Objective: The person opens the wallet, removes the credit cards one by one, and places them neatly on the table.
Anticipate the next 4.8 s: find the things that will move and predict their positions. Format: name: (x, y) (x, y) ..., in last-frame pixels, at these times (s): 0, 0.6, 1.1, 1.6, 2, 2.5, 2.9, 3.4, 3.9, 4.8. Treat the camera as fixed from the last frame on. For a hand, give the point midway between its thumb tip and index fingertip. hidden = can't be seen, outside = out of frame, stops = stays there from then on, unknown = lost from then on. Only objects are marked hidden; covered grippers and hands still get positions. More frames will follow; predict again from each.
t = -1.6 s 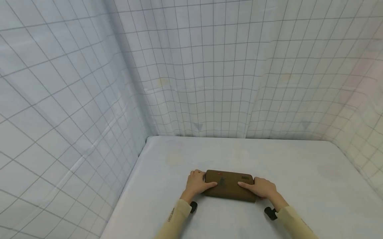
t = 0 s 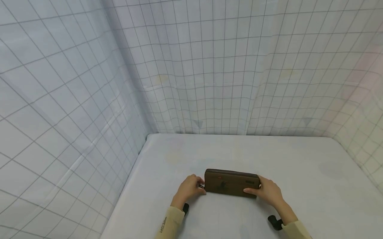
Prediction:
left hand: (199, 189) (197, 190) (196, 191) (195, 190) (195, 192) (195, 188) (195, 184) (195, 181) (196, 173) (200, 172)

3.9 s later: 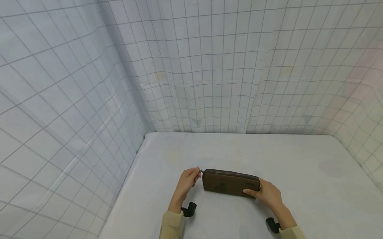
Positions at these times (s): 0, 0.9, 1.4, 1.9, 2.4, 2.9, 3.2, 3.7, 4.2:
left hand: (194, 173) (199, 173) (200, 173) (204, 174) (209, 173) (226, 176) (237, 177) (251, 180) (251, 180)

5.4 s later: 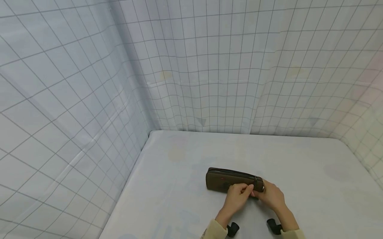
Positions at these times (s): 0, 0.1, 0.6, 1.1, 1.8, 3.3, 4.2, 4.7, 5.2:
left hand: (246, 189) (243, 190) (206, 169) (211, 177) (213, 179) stops
right hand: (247, 188) (246, 188) (244, 187) (244, 188) (244, 188) (247, 186) (251, 186) (254, 184) (256, 184)

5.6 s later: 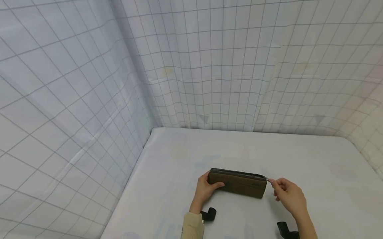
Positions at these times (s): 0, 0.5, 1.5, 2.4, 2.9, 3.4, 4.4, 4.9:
right hand: (264, 184) (263, 186) (263, 200) (264, 203) (264, 204) (266, 184) (255, 178) (253, 178)

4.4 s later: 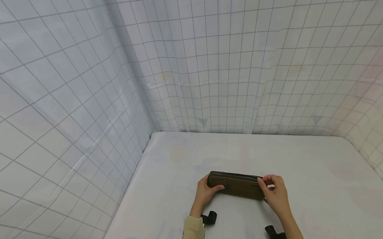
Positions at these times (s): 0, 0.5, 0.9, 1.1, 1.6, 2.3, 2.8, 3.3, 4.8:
left hand: (216, 180) (215, 181) (214, 179) (211, 176) (208, 173) (209, 175) (209, 177) (210, 178) (209, 181)
right hand: (254, 180) (253, 179) (252, 179) (253, 180) (252, 180) (252, 182) (253, 185) (253, 189) (229, 177)

